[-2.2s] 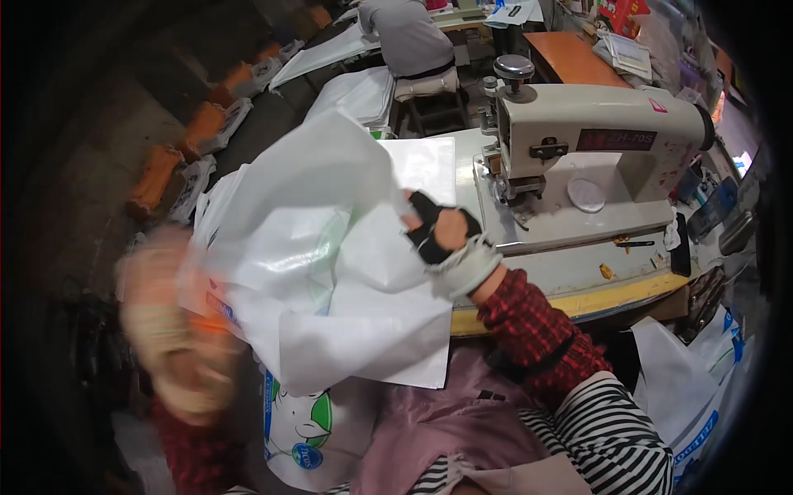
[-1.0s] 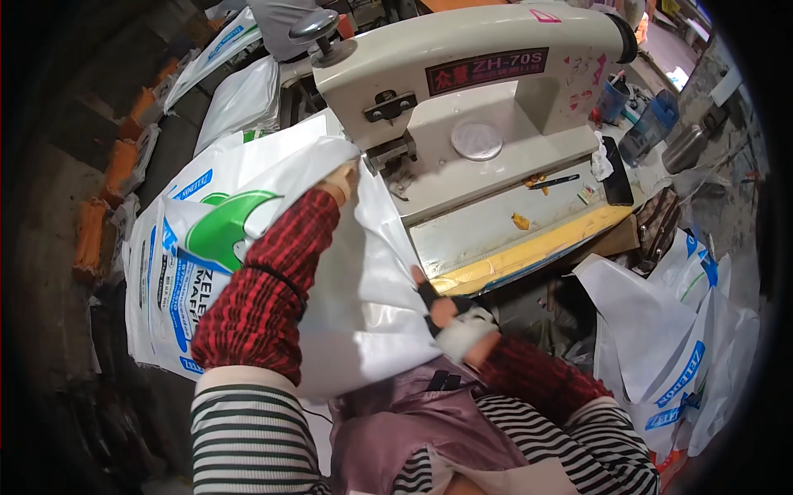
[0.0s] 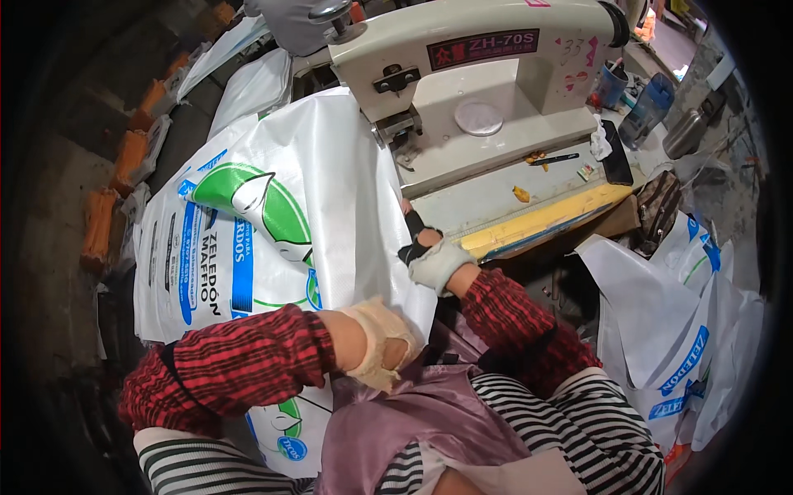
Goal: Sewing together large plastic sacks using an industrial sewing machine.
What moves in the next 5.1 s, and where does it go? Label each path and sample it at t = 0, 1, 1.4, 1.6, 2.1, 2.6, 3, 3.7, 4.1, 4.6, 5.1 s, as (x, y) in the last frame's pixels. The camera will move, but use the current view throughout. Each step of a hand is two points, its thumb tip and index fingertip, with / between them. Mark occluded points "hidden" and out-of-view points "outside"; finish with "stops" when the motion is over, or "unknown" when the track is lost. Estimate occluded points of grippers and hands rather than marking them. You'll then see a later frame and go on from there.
white printed plastic sack: (304, 229) (297, 229) (283, 219) (285, 206) (281, 225) (283, 222) (283, 224) (282, 185) (234, 178) (166, 246) (167, 277)
left hand: (386, 382)/(400, 352) (406, 384)/(408, 371) (403, 345)/(412, 323) (351, 268)/(366, 263) (418, 349)/(414, 343) (417, 354)/(416, 344) (405, 343)/(402, 336) (410, 237)/(405, 233) (323, 173)/(321, 171) (200, 262)/(195, 250) (267, 357)/(275, 352)
right hand: (410, 261)/(411, 216) (411, 278)/(414, 268) (407, 254)/(412, 237) (403, 263)/(400, 237) (401, 238)/(400, 224) (390, 227)/(400, 225) (426, 253)/(424, 246) (401, 206)/(414, 210) (405, 197)/(406, 207) (249, 197)/(255, 182) outside

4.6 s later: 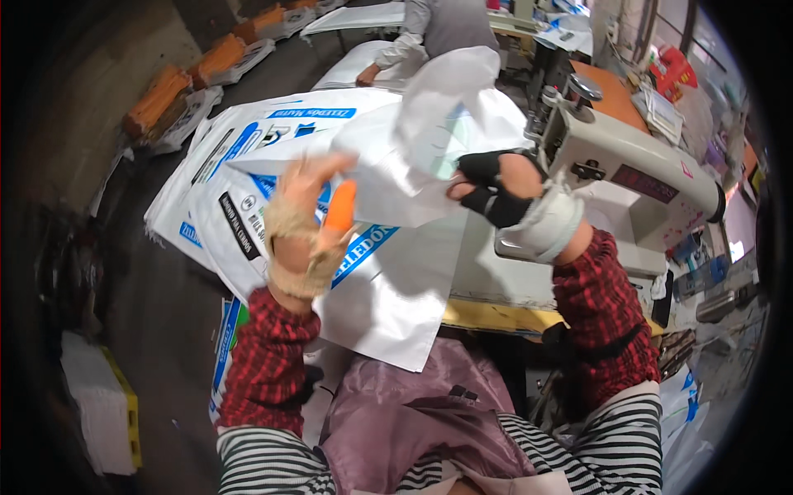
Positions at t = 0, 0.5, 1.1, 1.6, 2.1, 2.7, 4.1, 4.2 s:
white printed plastic sack: (353, 179) (267, 212) (219, 368) (236, 373) (258, 372) (270, 381) (267, 364) (267, 364)
white printed plastic sack: (365, 285) (365, 285) (365, 285) (365, 285) (365, 285) (365, 285) (325, 201) (330, 199)
left hand: (347, 215)/(347, 198) (282, 323)/(292, 323) (129, 445)/(137, 418) (241, 445)/(240, 441) (267, 456)/(268, 457) (313, 483)/(296, 476) (430, 255)/(420, 244) (428, 254)/(419, 245)
right hand: (462, 192)/(467, 180) (602, 47)/(586, 25) (366, 173)/(358, 170) (335, 333)/(331, 327) (401, 328)/(404, 319) (395, 323)/(397, 312) (434, 391)/(430, 366) (439, 385)/(435, 359)

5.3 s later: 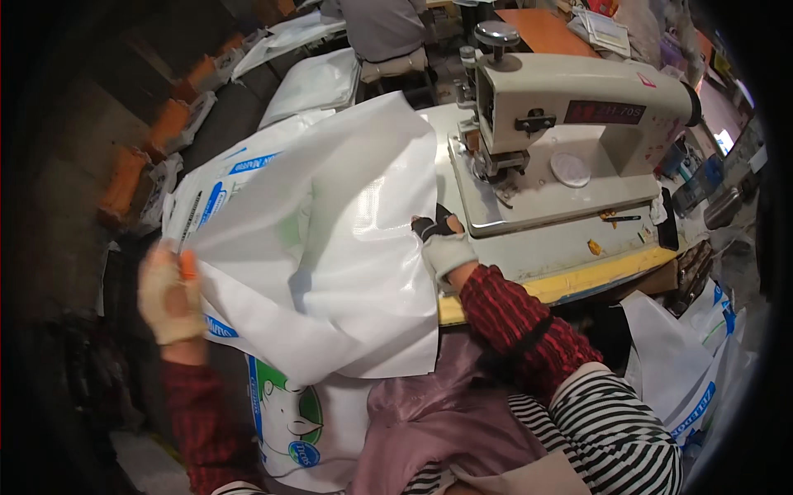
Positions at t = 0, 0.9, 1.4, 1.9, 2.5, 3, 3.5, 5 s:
white printed plastic sack: (310, 241) (370, 253) (383, 251) (388, 233) (381, 244) (378, 248) (369, 238) (337, 166)
left hand: (181, 260)/(174, 249) (407, 143)/(410, 130) (452, 180)/(445, 166) (493, 403)/(477, 386) (475, 427)/(463, 414) (507, 418)/(504, 402) (477, 405)/(481, 390) (457, 194)/(448, 185)
right hand: (431, 258)/(422, 243) (486, 323)/(488, 313) (522, 353)/(511, 348) (497, 244)/(504, 203) (494, 270)/(493, 245) (489, 290)/(494, 289) (487, 324)/(493, 319) (518, 234)/(507, 223)

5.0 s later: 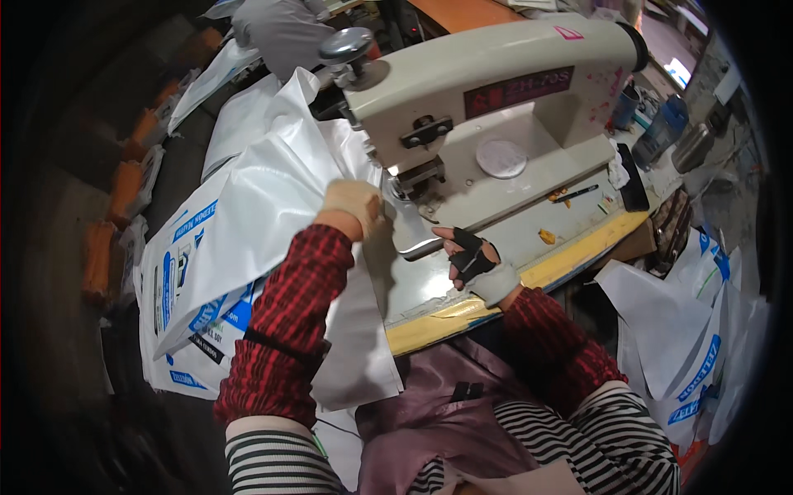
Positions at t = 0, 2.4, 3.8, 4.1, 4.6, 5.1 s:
white printed plastic sack: (254, 223) (292, 448) (347, 479) stops
white printed plastic sack: (217, 340) (217, 340) (243, 291) (256, 287) (262, 292) (313, 311)
left hand: (377, 219)/(365, 213) outside (320, 287)/(320, 289) (188, 304)/(186, 299) (194, 196)/(201, 201) (329, 188)/(321, 183)
right hand: (450, 247)/(438, 235) (399, 334)/(398, 327) (385, 334)/(382, 328) (331, 238)/(347, 222) (364, 269)/(354, 245) (445, 336)/(441, 312)

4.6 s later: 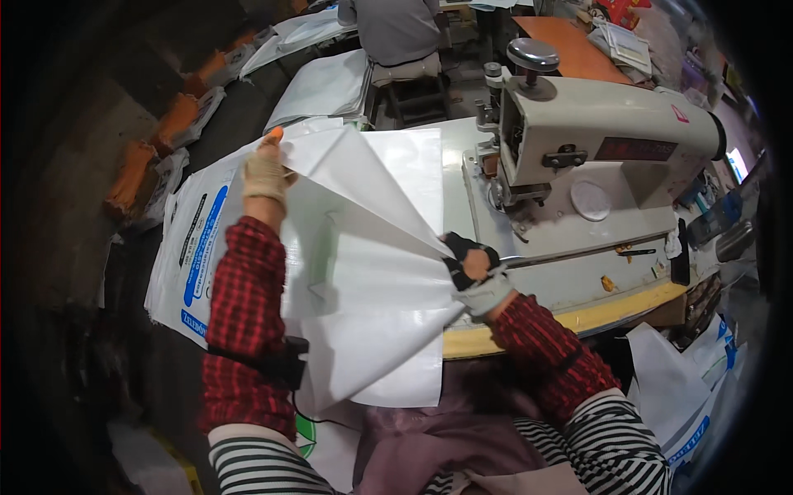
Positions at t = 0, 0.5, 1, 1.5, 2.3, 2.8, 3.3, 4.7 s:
white printed plastic sack: (322, 260) (363, 287) (379, 278) (378, 258) (382, 262) (373, 243) (363, 227) (348, 193)
left hand: (284, 138)/(286, 146) (436, 176)/(425, 169) (447, 207)/(439, 192) (455, 466)/(442, 442) (505, 452)/(500, 439) (515, 437)/(514, 423) (484, 327)/(490, 314) (325, 242)/(316, 217)
right hand: (442, 266)/(439, 239) (498, 351)/(497, 327) (517, 368)/(514, 350) (501, 343)/(499, 332) (511, 377)/(501, 357) (499, 329)/(500, 324) (503, 347)/(509, 305) (458, 229)/(452, 195)

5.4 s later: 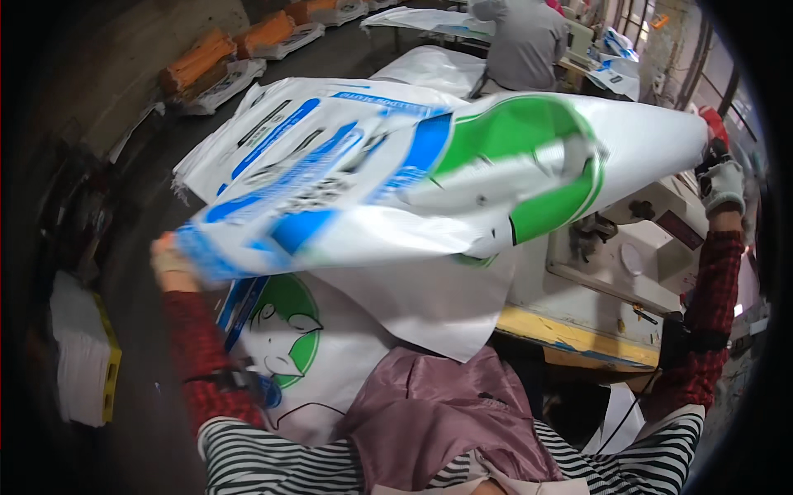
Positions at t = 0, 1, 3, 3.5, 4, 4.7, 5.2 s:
white printed plastic sack: (440, 186) (277, 355) hidden (548, 372) stops
white printed plastic sack: (403, 278) (403, 278) (415, 175) (446, 208) (466, 262) (487, 217) (476, 220)
left hand: (166, 235)/(174, 241) (259, 442)/(254, 437) (354, 109)/(349, 95) (429, 77)/(431, 73) (556, 198)/(542, 192) (525, 313)/(509, 310) (486, 268)/(480, 253)
right hand: (708, 136)/(699, 126) (422, 321)/(427, 320) (479, 209)/(483, 205) (514, 285)/(513, 277) (546, 357)/(548, 338) (554, 303)/(555, 287) (553, 313)/(568, 281)

